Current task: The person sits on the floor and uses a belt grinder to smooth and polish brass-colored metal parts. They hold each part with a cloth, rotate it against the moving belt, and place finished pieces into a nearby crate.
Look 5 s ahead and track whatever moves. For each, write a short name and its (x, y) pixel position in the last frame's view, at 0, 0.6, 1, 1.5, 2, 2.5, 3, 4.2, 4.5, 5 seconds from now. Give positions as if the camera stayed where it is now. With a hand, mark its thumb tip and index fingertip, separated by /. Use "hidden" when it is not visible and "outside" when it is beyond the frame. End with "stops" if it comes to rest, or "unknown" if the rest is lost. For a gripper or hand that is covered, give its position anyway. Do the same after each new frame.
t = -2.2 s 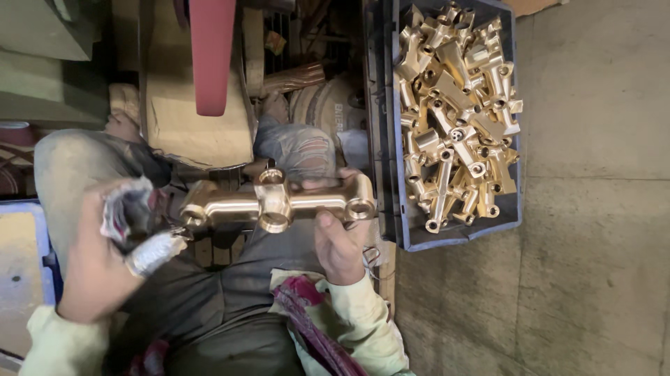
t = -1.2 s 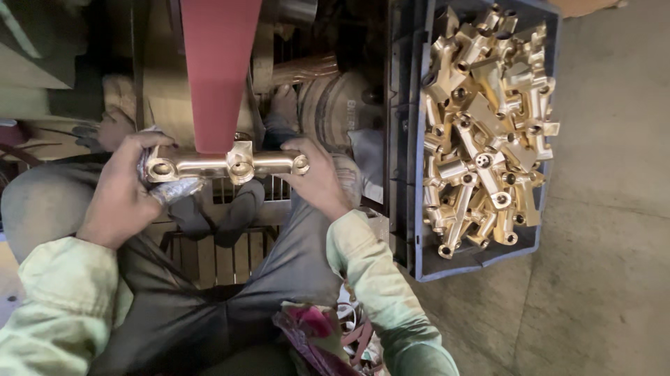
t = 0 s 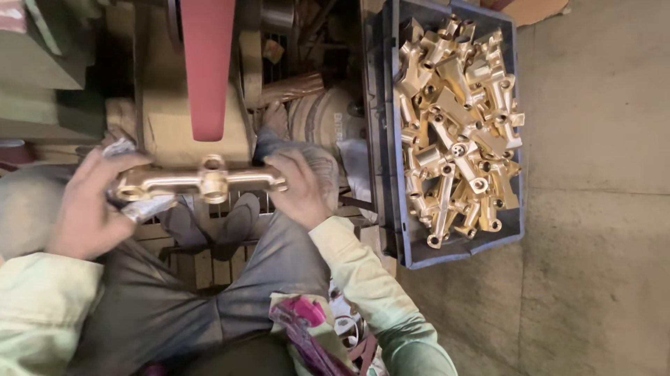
brass faucet body: (207, 181) (184, 153) (187, 157) (149, 192) hidden hidden hidden hidden hidden hidden
brass faucet body: hidden hidden hidden hidden hidden hidden (420, 207) (251, 234) (245, 192) (240, 172)
patterned cloth rag: (128, 183) (114, 171) (112, 205) (79, 186) hidden hidden hidden (197, 221) (198, 193) (195, 179)
left hand: (133, 210)/(142, 162) (125, 183)/(128, 144) (127, 179)/(133, 168) (21, 155)/(39, 129) (265, 113)/(283, 112) (336, 73)/(362, 79) (332, 79)/(358, 81) (220, 247)/(215, 205) (219, 193)/(220, 182) (215, 171)/(217, 161)
right hand: (264, 181)/(269, 160) (229, 166)/(244, 139) (230, 162)/(239, 148) (238, 190)/(240, 184) (421, 202)/(442, 189) (437, 194)/(451, 196) (413, 215)/(424, 200) (248, 230)/(251, 196) (249, 203)/(252, 161) (239, 177)/(241, 135)

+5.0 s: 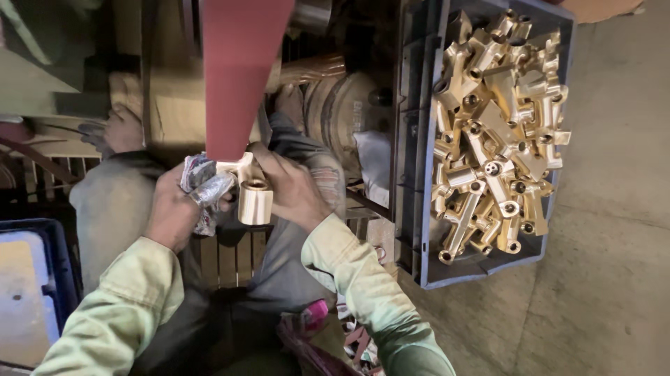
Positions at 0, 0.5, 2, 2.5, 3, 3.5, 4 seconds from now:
brass faucet body: (250, 183) (253, 175) (275, 256) (254, 185) (253, 186) (275, 280) (238, 182)
patterned cloth rag: (201, 188) (209, 186) (200, 240) (205, 191) (207, 196) (185, 287) (171, 203)
left hand: (224, 180)/(225, 167) (221, 178)/(229, 168) (208, 223)/(218, 197) (224, 184)/(230, 174) (224, 181)/(229, 173) (171, 278)/(193, 243) (161, 170)/(172, 160)
right hand: (249, 190)/(254, 144) (248, 176)/(249, 136) (251, 285)/(262, 242) (246, 191)/(249, 144) (242, 186)/(248, 152) (273, 318)/(285, 240) (303, 199)/(298, 186)

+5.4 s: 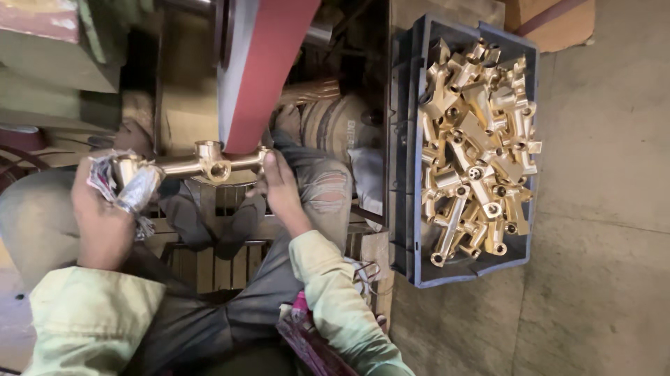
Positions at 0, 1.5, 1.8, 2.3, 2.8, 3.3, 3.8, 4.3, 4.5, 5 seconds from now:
brass faucet body: (207, 166) (260, 201) (250, 167) (263, 179) (215, 172) (210, 168) (196, 183) (285, 257) (271, 234) (265, 185)
patterned cloth rag: (117, 186) (181, 209) (190, 186) (229, 174) (144, 200) (138, 189) (144, 209) (202, 270) (216, 234) (225, 195)
left hand: (152, 178)/(130, 160) (202, 193)/(197, 182) (193, 160)/(196, 151) (240, 159)/(249, 153) (147, 172)/(148, 161) (158, 173)/(144, 165) (172, 208)/(150, 193) (199, 283)/(200, 254) (227, 247)/(221, 214) (247, 184)/(245, 177)
right hand: (270, 154)/(258, 150) (316, 207)/(303, 202) (303, 169)/(296, 172) (252, 193)/(284, 177) (279, 167)/(270, 164) (276, 152)/(257, 158) (246, 166)/(226, 175) (263, 289)/(291, 218) (266, 260)/(285, 205) (265, 208)/(270, 147)

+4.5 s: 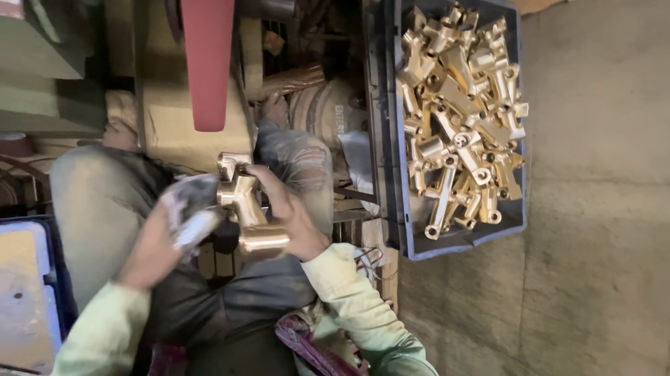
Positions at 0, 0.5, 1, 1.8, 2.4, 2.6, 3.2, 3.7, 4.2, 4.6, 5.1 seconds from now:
brass faucet body: (247, 202) (238, 154) (237, 141) (237, 154) (239, 203) (241, 178) (239, 142) (230, 149) (236, 166) (258, 196) (239, 164)
patterned cloth rag: (194, 207) (198, 168) (196, 165) (194, 169) (194, 201) (198, 177) (196, 163) (191, 168) (196, 172) (215, 238) (192, 187)
left hand: (206, 218)/(198, 189) (219, 155)/(218, 149) (214, 160)/(213, 147) (208, 158)/(210, 147) (214, 205)/(213, 185) (216, 183)/(217, 162) (216, 157)/(216, 148) (210, 159)/(210, 150) (210, 166)/(211, 165) (243, 254)/(222, 212) (209, 186)/(212, 168)
right hand: (242, 224)/(252, 166) (239, 177)/(238, 115) (232, 163)/(231, 142) (239, 124)/(236, 148) (247, 226)/(265, 164) (237, 214)/(243, 138) (237, 174)/(235, 141) (233, 145)/(222, 139) (250, 140)/(233, 161) (236, 239)/(260, 188) (239, 180)/(252, 149)

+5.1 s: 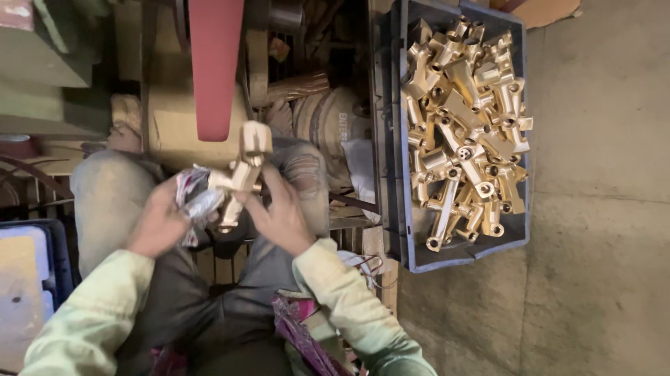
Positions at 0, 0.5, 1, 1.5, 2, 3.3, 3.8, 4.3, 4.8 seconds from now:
brass faucet body: (243, 178) (239, 155) (235, 161) (256, 208) (246, 186) (240, 160) (242, 146) (246, 230) (241, 174)
patterned cloth rag: (195, 198) (196, 174) (199, 179) (207, 219) (204, 193) (198, 179) (195, 168) (182, 282) (167, 178)
left hand: (211, 198)/(215, 180) (216, 168)/(217, 163) (214, 162)/(219, 167) (228, 234)/(220, 198) (220, 195)/(226, 173) (214, 167)/(219, 162) (213, 168)/(214, 156) (232, 285)/(202, 239) (169, 200)/(178, 152)
right hand: (242, 194)/(256, 163) (239, 154)/(244, 128) (240, 143)/(237, 151) (265, 213)/(259, 190) (251, 194)/(252, 161) (233, 159)/(229, 155) (233, 173)/(239, 145) (249, 233)/(258, 212) (277, 191)/(291, 166)

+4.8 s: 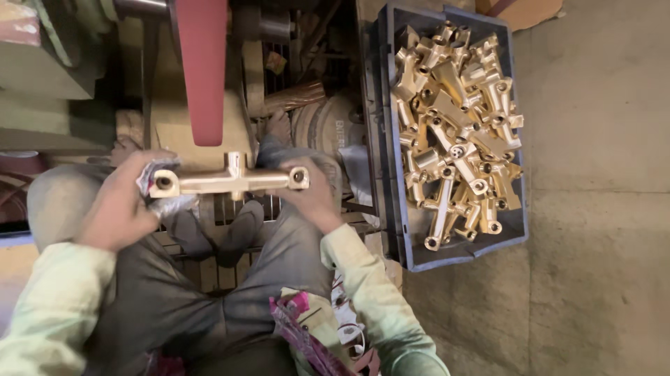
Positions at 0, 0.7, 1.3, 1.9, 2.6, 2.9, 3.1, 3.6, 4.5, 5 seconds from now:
brass faucet body: (232, 181) (221, 159) (211, 162) (228, 163) (188, 170) (185, 162) (189, 162) (198, 162) (235, 244) (213, 256)
patterned cloth rag: (159, 188) (146, 166) (141, 195) (156, 168) (96, 180) (97, 171) (103, 168) (122, 170) (116, 297) (120, 282)
left hand: (162, 209)/(169, 162) (178, 174)/(167, 151) (159, 177)/(162, 164) (182, 182)/(172, 141) (130, 199)/(122, 155) (135, 180)/(123, 140) (145, 173)/(129, 139) (150, 164)/(143, 141) (147, 312)/(148, 257) (205, 290)/(161, 230)
right hand: (269, 196)/(282, 171) (258, 165)/(272, 144) (245, 156)/(256, 151) (262, 176)/(278, 156) (232, 181)/(244, 157) (231, 171)/(244, 153) (231, 167)/(241, 155) (240, 161)/(245, 162) (282, 247)/(312, 194) (244, 268)/(288, 201)

